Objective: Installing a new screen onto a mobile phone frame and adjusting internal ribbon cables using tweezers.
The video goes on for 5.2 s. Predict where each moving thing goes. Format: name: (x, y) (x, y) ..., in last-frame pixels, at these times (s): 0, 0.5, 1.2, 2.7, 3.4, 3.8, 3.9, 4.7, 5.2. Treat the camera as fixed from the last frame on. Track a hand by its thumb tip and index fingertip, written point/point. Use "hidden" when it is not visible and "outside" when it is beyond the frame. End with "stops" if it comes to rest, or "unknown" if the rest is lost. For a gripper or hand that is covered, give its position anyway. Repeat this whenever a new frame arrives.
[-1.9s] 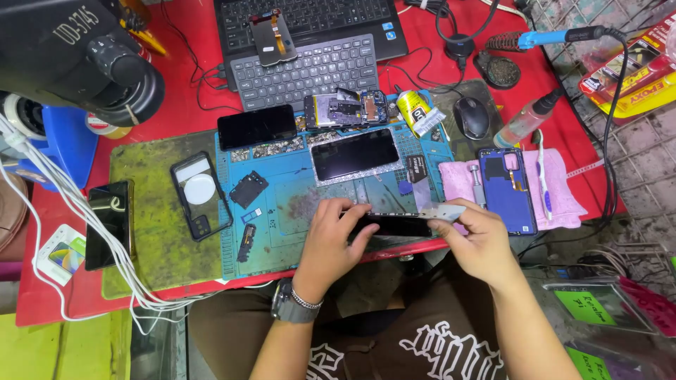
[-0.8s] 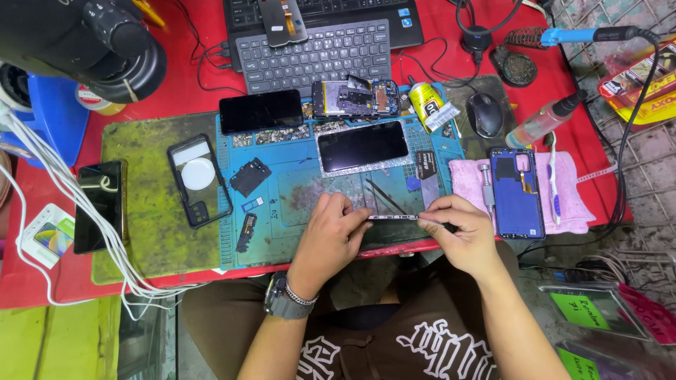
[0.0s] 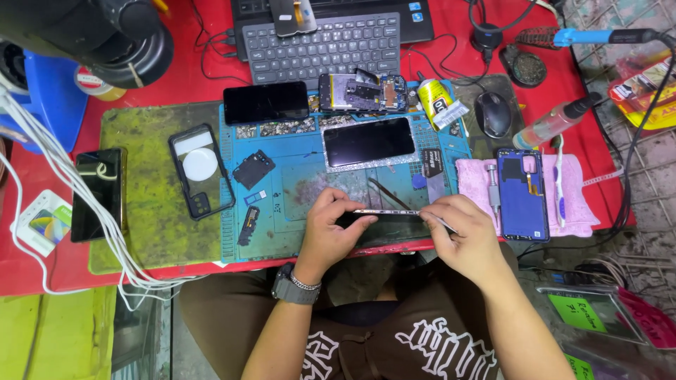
thin white plastic pry card: (440, 222) (444, 225) (442, 227) (435, 228) (428, 232) (433, 229) (434, 226) (436, 229) (430, 228)

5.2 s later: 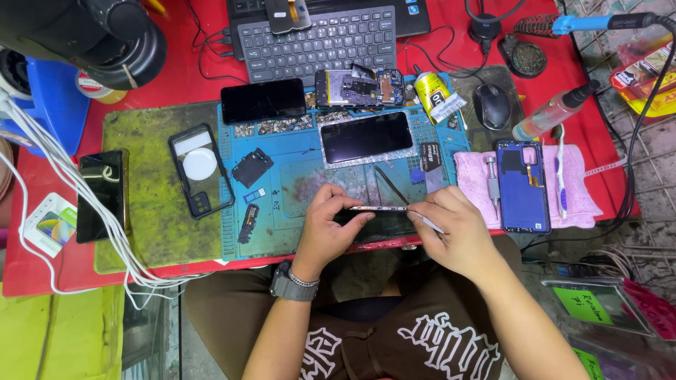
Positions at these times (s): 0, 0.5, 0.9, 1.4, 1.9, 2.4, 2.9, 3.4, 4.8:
phone frame with silver inner plate: (380, 208) (375, 209) (356, 212) (337, 213) (349, 204) (357, 206) (371, 207) (375, 206) (390, 198)
black screen with orange ribbon cable: (380, 211) (373, 212) (351, 217) (334, 221) (345, 211) (352, 212) (367, 213) (370, 213) (385, 209)
thin white plastic pry card: (427, 222) (408, 218) (369, 218) (359, 219) (385, 205) (387, 207) (392, 214) (395, 210) (416, 203)
left hand: (371, 215)/(361, 203) (370, 215)/(361, 204) (365, 217)/(361, 206) (350, 222)/(345, 187) (368, 208)/(360, 193) (375, 209)/(367, 197) (390, 214)/(388, 200) (390, 211)/(390, 201) (406, 215)/(376, 183)
right hand: (412, 213)/(408, 212) (413, 213)/(405, 218) (382, 213)/(373, 219) (358, 212)/(350, 213) (388, 205)/(384, 204) (390, 200)/(386, 202) (410, 204)/(394, 214) (409, 205)/(398, 205) (421, 200)/(412, 201)

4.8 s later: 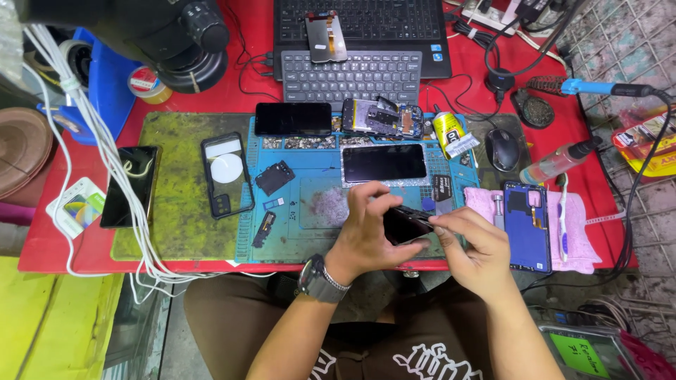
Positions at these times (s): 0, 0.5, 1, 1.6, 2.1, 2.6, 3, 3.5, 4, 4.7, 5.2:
phone frame with silver inner plate: (409, 218) (387, 219) (386, 221) (392, 221) (393, 220) (397, 217) (403, 218) (390, 227) (389, 219) (388, 212) (385, 209)
black screen with orange ribbon cable: (404, 228) (384, 230) (381, 234) (388, 238) (390, 237) (402, 239) (405, 242) (382, 242) (379, 237) (374, 236) (372, 237)
thin white plastic pry card: (435, 224) (512, 206) (480, 212) stops
left hand: (421, 236)/(399, 202) (401, 236)/(389, 214) (403, 237)/(382, 220) (384, 234)/(392, 219) (377, 226)/(383, 223) (384, 231)/(388, 231) (391, 238)/(392, 239) (370, 229)/(372, 226) (368, 213)/(371, 214) (365, 207)/(370, 210) (361, 203)/(368, 207)
right hand: (438, 223)/(429, 223) (525, 207)/(542, 190) (480, 211)/(503, 204) (412, 228)/(408, 216) (392, 239)/(399, 224) (382, 233)/(397, 222) (392, 240)/(392, 231) (381, 239)/(386, 236) (385, 233)/(387, 228) (384, 229)/(384, 223) (380, 231)/(380, 223)

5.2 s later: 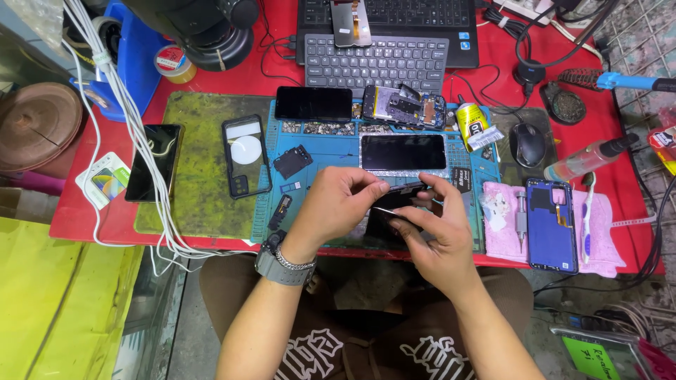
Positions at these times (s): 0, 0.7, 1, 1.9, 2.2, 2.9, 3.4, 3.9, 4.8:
phone frame with silver inner plate: (401, 196) (394, 204) (396, 203) (392, 215) (366, 197) (262, 217) (205, 236) (326, 234) (391, 204)
black screen with orange ribbon cable: (387, 224) (389, 242) (400, 255) (410, 276) (428, 289) (479, 275) (459, 287) (444, 297) (418, 305)
left hand: (377, 188)/(384, 193) (376, 181)/(383, 188) (382, 187)/(383, 186) (381, 224)/(381, 211) (359, 208)/(360, 193) (241, 214)/(244, 213) (183, 224)/(191, 238) (309, 223)/(313, 229) (376, 251)/(384, 240)
right hand: (394, 218)/(395, 210) (402, 255)/(404, 247) (427, 272)/(418, 273) (439, 299)/(428, 303) (462, 323)/(454, 319) (522, 290)/(521, 275) (492, 264)/(487, 249) (482, 281)/(477, 264) (443, 287)/(442, 276)

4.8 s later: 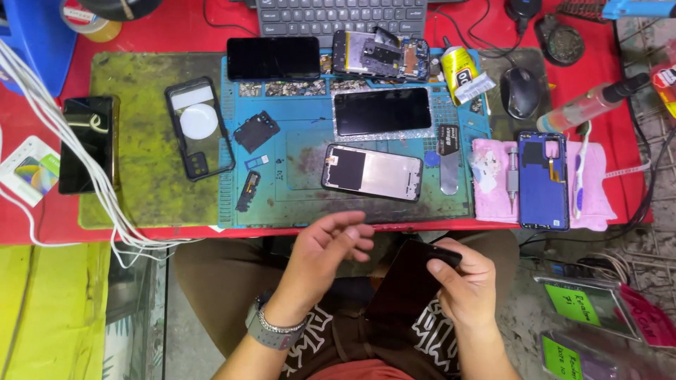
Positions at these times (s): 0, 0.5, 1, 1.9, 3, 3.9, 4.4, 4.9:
black screen with orange ribbon cable: (407, 287) (402, 290) (403, 292) (410, 294) (151, 185) (158, 182) stops
left hand: (357, 232)/(366, 217) (378, 278)/(382, 281) (381, 284)/(381, 290) (351, 264)/(349, 272) (132, 198)/(140, 203) (263, 230)/(270, 233) (300, 228)/(306, 228) (308, 218)/(314, 219)
right hand: (432, 261)/(431, 249) (390, 280)/(386, 283) (392, 291)/(385, 289) (414, 270)/(411, 268) (368, 276)/(361, 272) (373, 275)/(365, 269) (442, 173)/(439, 173) (432, 177)/(430, 176)

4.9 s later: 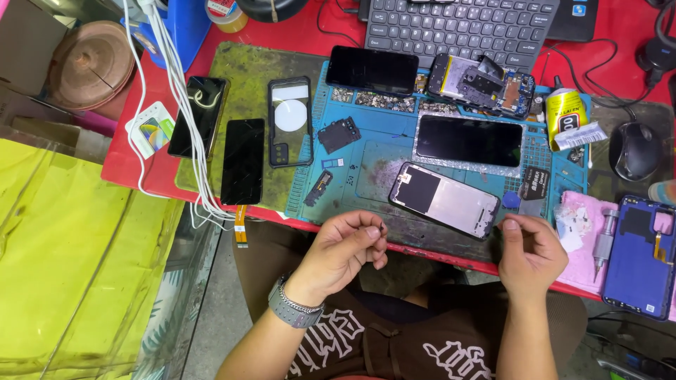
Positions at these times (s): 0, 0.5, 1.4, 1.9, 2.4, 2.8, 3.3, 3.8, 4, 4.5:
left hand: (378, 231)/(384, 233) (379, 233)/(381, 236) (399, 206)/(403, 205) (396, 188)/(399, 190) (397, 188)/(398, 190) (399, 189)/(397, 192) (399, 188)/(394, 195) (402, 183)/(397, 194) (399, 182)/(395, 193) (399, 196)/(396, 195)
right hand: (510, 219)/(507, 218) (507, 220)/(505, 218) (464, 207)/(466, 199) (517, 196)/(519, 190) stops

